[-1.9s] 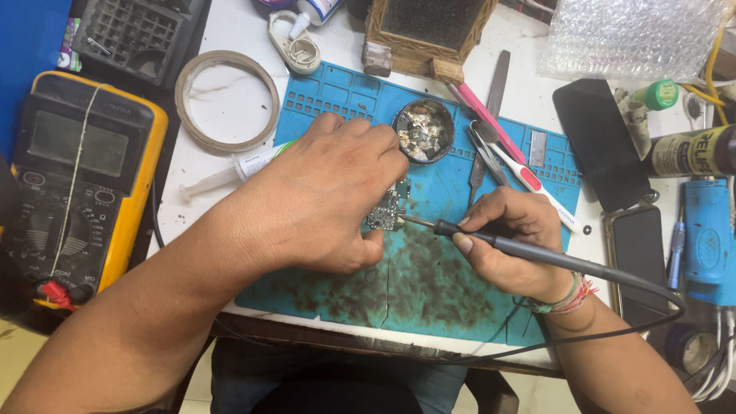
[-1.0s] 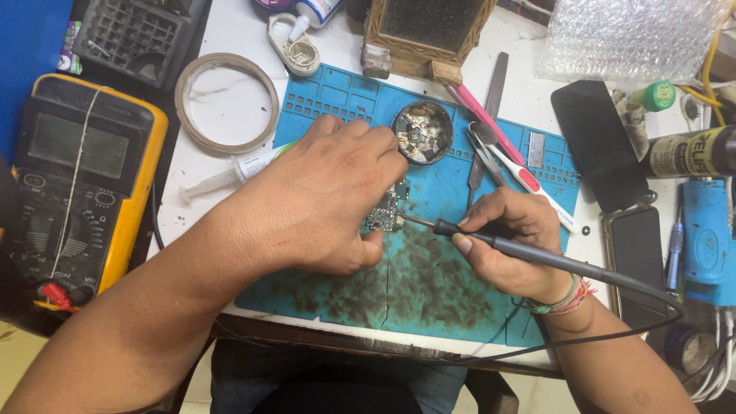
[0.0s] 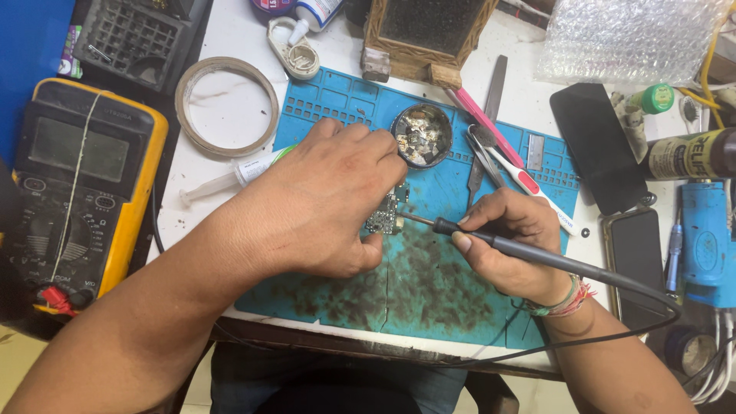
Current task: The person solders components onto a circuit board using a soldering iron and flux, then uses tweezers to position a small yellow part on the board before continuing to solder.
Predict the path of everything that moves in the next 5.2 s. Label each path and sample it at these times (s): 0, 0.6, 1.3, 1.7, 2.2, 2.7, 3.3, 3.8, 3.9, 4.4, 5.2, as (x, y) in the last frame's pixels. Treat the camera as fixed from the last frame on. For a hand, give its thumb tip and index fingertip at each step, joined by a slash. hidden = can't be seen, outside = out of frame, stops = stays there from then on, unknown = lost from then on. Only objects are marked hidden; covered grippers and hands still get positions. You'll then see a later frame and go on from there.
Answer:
right hand: (464, 238)/(472, 231) (462, 236)/(473, 229) (462, 242)/(470, 235) (463, 247)/(469, 241) (459, 251)/(466, 245) (461, 253)/(468, 247) (462, 254)/(467, 248) (462, 251)/(469, 245) (461, 254)/(469, 248) (461, 253)/(468, 247) (469, 250)/(476, 244)

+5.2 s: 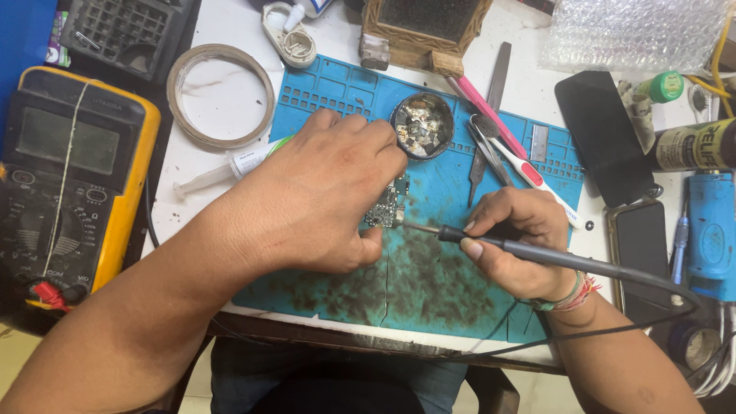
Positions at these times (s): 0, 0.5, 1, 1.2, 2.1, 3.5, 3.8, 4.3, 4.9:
grey soldering iron: (507, 246) (521, 234) (512, 224) (509, 224) stops
left hand: (372, 234)/(380, 173) (352, 241)/(385, 191) (378, 223)/(375, 172) (378, 224)/(375, 178) (381, 220)/(373, 173) stops
right hand: (471, 243)/(479, 237) (493, 224)/(499, 220) (477, 214)/(486, 208) (471, 216)/(481, 208) (469, 218)/(479, 212) (471, 216)/(480, 208) (470, 215)/(479, 209) stops

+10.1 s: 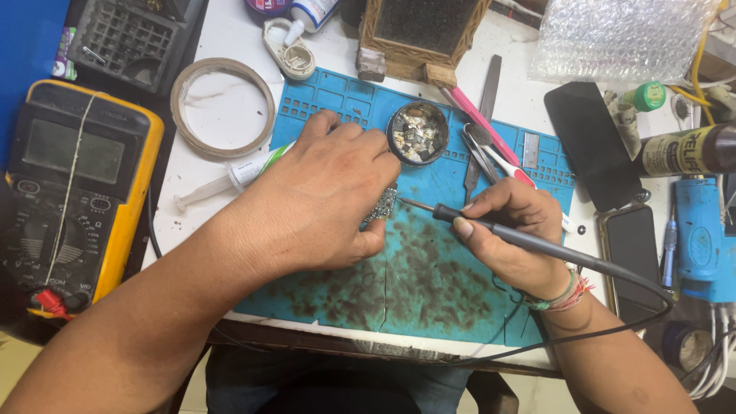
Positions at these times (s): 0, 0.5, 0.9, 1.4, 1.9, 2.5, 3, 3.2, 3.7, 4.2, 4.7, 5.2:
grey soldering iron: (500, 232) (501, 230) (504, 225) (509, 247) (492, 306) outside outside hidden hidden hidden hidden hidden
small phone circuit board: (381, 205) (380, 203) (381, 202) (380, 204) (384, 223) stops
metal tweezers: (486, 169) (486, 169) (486, 169) (486, 169) (486, 169) (486, 169) (486, 169) (486, 169) (486, 169) (476, 151) (477, 135) (506, 183)
left hand: (377, 224)/(371, 184) (377, 222)/(370, 184) (378, 222)/(370, 182) (378, 232)/(377, 185) (486, 286)/(456, 293) outside outside outside outside (143, 235)/(186, 204) (375, 294)/(345, 239) (417, 181)/(404, 100)
right hand: (463, 223)/(473, 218) (465, 221)/(473, 215) (470, 215)/(479, 209) (472, 222)/(492, 224) (450, 264)/(491, 273) (419, 292)/(452, 253) (419, 294)/(450, 259) (419, 289)/(446, 257) (420, 277)/(441, 250) (478, 209)/(496, 204) (491, 179)/(504, 182) (514, 191)/(517, 189)

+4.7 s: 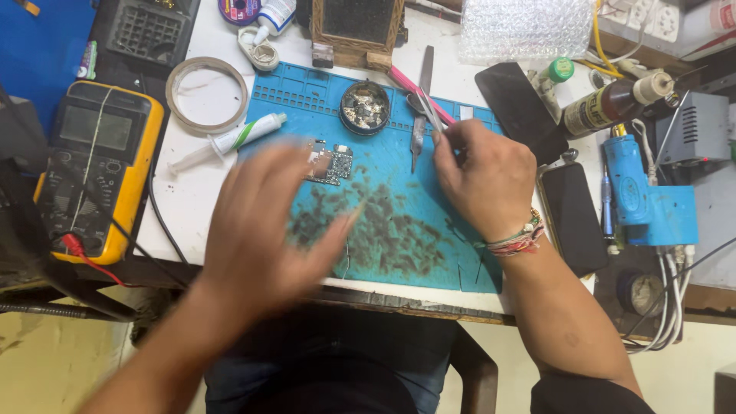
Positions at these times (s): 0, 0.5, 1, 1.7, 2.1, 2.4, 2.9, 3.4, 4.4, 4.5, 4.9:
metal tweezers: (435, 118) (461, 152) (488, 161) (478, 144) (466, 144) (464, 141) (480, 153) (467, 147) (479, 143) (481, 151) (447, 179)
round black tin of small parts: (365, 108) (372, 108) (385, 118) (389, 119) (392, 122) (390, 122) (370, 100) (373, 105) (375, 101) (369, 99) (362, 94)
tiny yellow part: hidden hidden hidden hidden hidden hidden hidden hidden (401, 118) (397, 138) (375, 175)
left hand: (340, 223)/(308, 169) (378, 147)/(360, 83) (396, 158)/(394, 86) (393, 157)/(381, 86) (392, 159)/(388, 92) (391, 160)/(389, 94) (380, 140)/(361, 67) (380, 140)/(368, 71) (381, 135)/(372, 67) (374, 134)/(367, 61) (360, 100)/(361, 63)
right hand: (436, 137)/(448, 140) (447, 136)/(450, 134) (461, 140)/(463, 132) (452, 134)/(455, 119) (442, 136)/(444, 117) (442, 132)/(442, 115) (458, 136)/(451, 134) (443, 137)/(444, 120) (458, 127)/(456, 119) (453, 135)/(450, 132) (421, 176)/(418, 165)

